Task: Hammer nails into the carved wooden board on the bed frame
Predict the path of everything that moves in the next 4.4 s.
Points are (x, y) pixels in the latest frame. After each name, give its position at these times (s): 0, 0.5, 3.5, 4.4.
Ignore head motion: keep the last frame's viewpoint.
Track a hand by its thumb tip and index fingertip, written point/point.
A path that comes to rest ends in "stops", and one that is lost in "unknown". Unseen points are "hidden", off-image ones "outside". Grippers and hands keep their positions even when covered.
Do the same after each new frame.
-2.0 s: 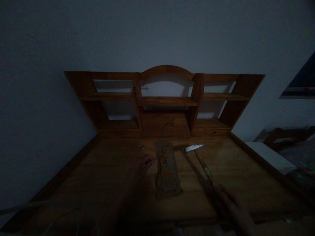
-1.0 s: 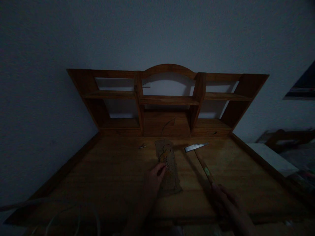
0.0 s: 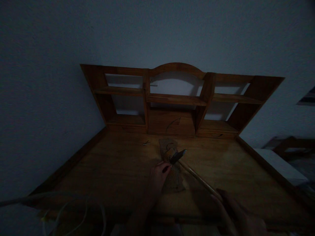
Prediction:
wooden-handled hammer: (192, 172) (194, 172) (215, 167) (212, 167)
small metal nail: (145, 144) (145, 144) hidden (171, 168)
left hand: (169, 167)/(172, 168) (169, 167)/(172, 168) (143, 136)/(143, 138) (169, 166)/(169, 165)
right hand: (221, 204)/(215, 192) (219, 205)/(215, 193) (228, 196)/(225, 192) (225, 193)/(222, 194)

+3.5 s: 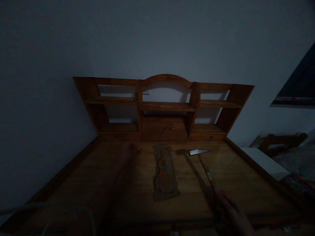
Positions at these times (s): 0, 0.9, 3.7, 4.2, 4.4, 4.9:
wooden-handled hammer: (206, 168) (203, 168) hidden hidden hidden (196, 173)
left hand: (137, 144)/(137, 146) (163, 171)/(163, 170) (164, 174)/(165, 177) (166, 173)/(165, 177) (165, 174)/(165, 178) (162, 176)/(164, 167)

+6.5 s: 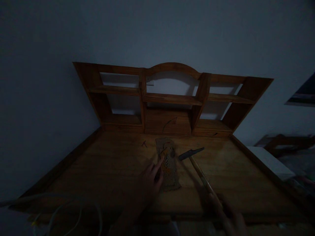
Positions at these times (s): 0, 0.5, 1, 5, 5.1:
left hand: (161, 171)/(163, 158) (146, 143)/(144, 146) (149, 148)/(148, 150) (164, 172)/(166, 168) (164, 175)/(166, 166)

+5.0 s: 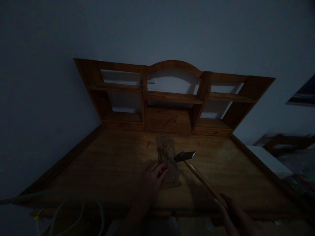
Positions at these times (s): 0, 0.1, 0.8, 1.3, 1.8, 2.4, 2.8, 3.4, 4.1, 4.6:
wooden-handled hammer: hidden hidden (208, 170) (205, 170) (204, 169) (204, 168) (203, 168) (203, 168) (205, 169) (191, 179)
small metal nail: (148, 144) (148, 144) (148, 144) hidden hidden (155, 173) (161, 180) (166, 168) (168, 170) (168, 171)

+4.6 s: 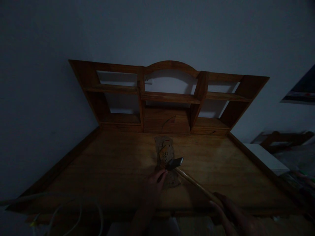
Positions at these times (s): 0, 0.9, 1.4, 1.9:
wooden-handled hammer: (190, 179) (196, 173) (199, 170) (200, 170)
left hand: (165, 174)/(166, 171) (165, 173)/(167, 173) (163, 174)/(164, 164) (161, 181)/(169, 167)

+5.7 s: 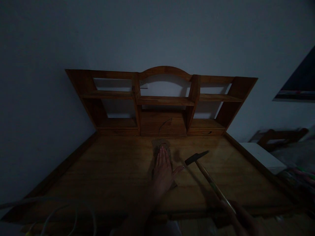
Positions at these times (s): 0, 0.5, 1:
carved wooden board: (163, 164) (163, 164) (192, 164)
left hand: (181, 167)/(167, 150) (164, 182)/(154, 162) (200, 187)/(187, 161)

